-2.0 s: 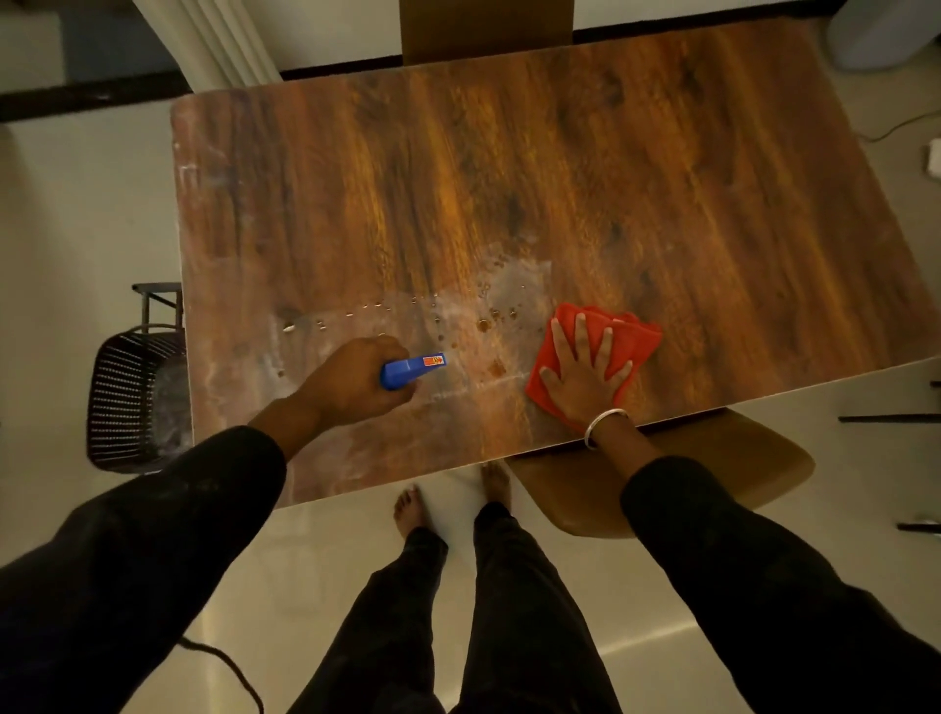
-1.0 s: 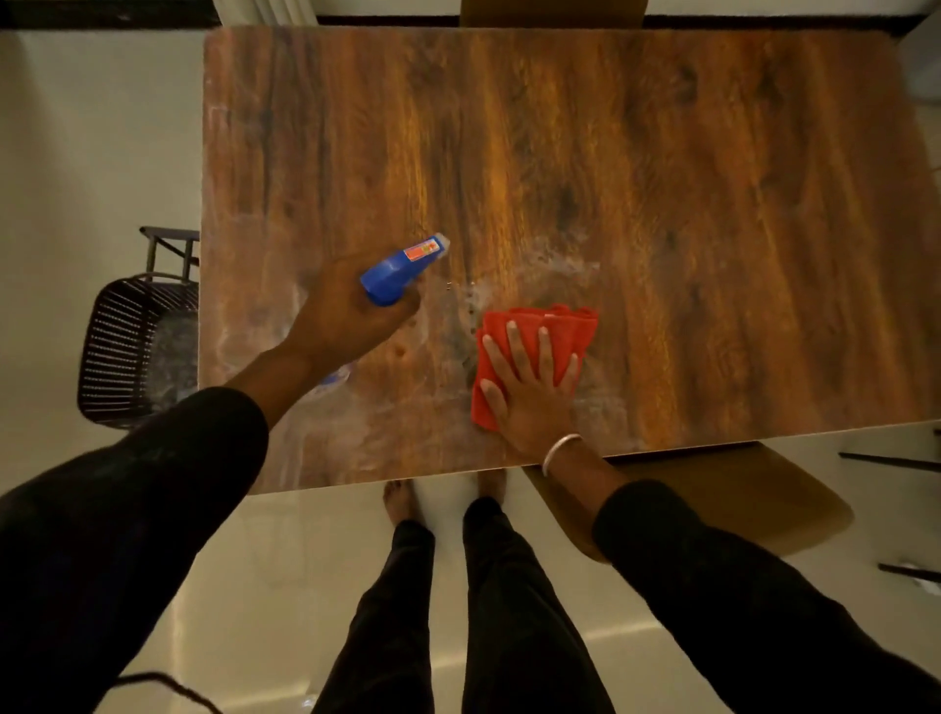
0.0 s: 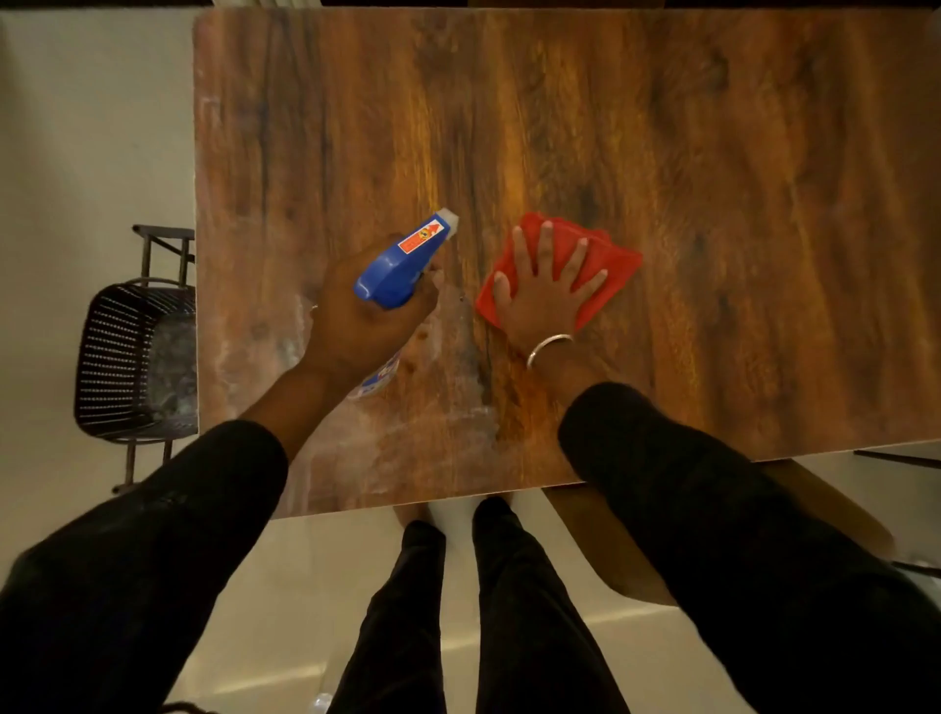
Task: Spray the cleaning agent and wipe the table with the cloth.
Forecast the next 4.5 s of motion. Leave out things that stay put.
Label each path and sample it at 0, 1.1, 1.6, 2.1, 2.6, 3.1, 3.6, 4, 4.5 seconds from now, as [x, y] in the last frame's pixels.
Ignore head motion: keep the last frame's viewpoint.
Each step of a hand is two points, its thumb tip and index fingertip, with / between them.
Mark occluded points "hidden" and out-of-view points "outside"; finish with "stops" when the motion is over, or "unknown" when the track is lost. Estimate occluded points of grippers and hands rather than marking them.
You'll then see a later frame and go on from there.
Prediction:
spray bottle with blue nozzle: [391, 289] [422, 274] [422, 290] [401, 294] [330, 319] [220, 395] [181, 468] [126, 456] [78, 454]
red cloth: [557, 275] [615, 339] [648, 421] [641, 426] [539, 434] [462, 369] [399, 363] [323, 426] [261, 436]
left hand: [425, 277]/[411, 275] [460, 273]/[451, 274] [465, 290]/[448, 297] [441, 290]/[430, 293] [366, 324]/[356, 328] [256, 398]/[248, 401] [208, 480]/[192, 473] [168, 442]/[144, 452] [110, 426]/[105, 433]
right hand: [499, 277]/[523, 235] [560, 325]/[594, 290] [607, 374]/[658, 364] [605, 392]/[651, 371] [493, 446]/[501, 395] [417, 388]/[413, 340] [356, 393]/[342, 345] [290, 474]/[260, 425] [220, 487]/[196, 438]

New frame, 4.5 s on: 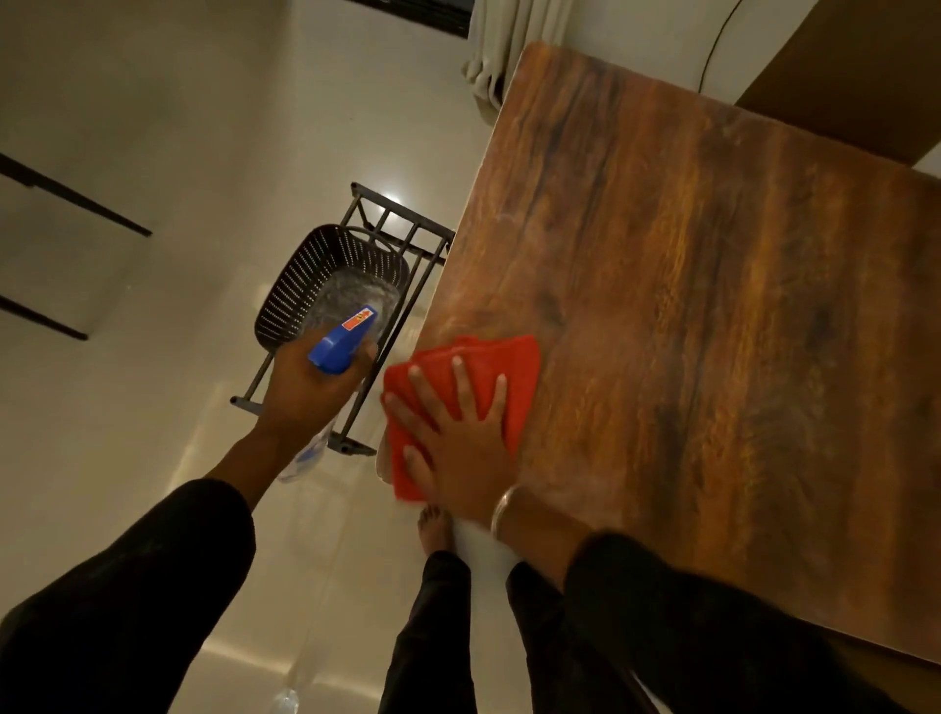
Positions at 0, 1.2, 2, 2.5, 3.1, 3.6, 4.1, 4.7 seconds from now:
spray bottle with blue nozzle: [332, 361] [356, 292] [363, 252] [438, 223] [587, 263] [750, 314] outside outside
red cloth: [459, 412] [475, 305] [575, 186] [608, 487] [459, 443] [775, 549] [808, 557] outside
left hand: [371, 348]/[355, 352] [388, 280]/[381, 287] [398, 243]/[391, 246] [487, 195]/[475, 206] [655, 243]/[621, 242] [831, 311]/[803, 297] outside outside
right hand: [406, 444]/[402, 389] [427, 333]/[428, 285] [526, 174]/[551, 142] [552, 502]/[573, 448] [399, 461]/[425, 405] [748, 502]/[800, 504] [785, 502]/[834, 502] outside

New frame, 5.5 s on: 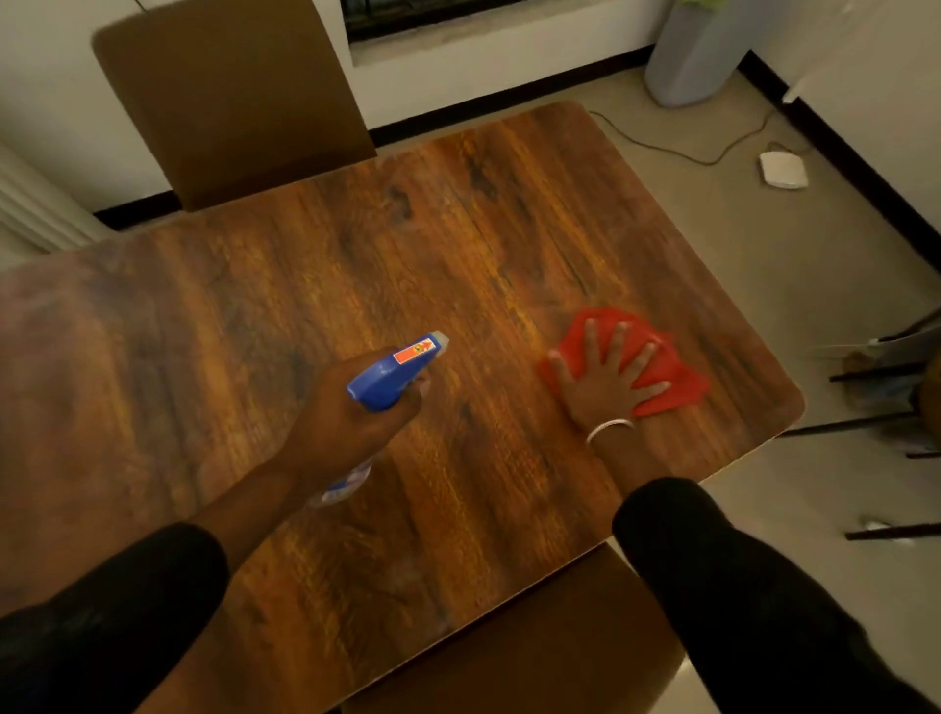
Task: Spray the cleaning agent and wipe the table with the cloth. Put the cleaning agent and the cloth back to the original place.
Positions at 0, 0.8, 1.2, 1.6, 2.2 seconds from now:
spray bottle with blue nozzle: [378, 397] outside outside outside outside
red cloth: [620, 364] [237, 543] outside outside outside
left hand: [422, 391]/[423, 376] outside/[18, 610] unknown
right hand: [558, 352]/[592, 324] [223, 503]/[236, 494] unknown

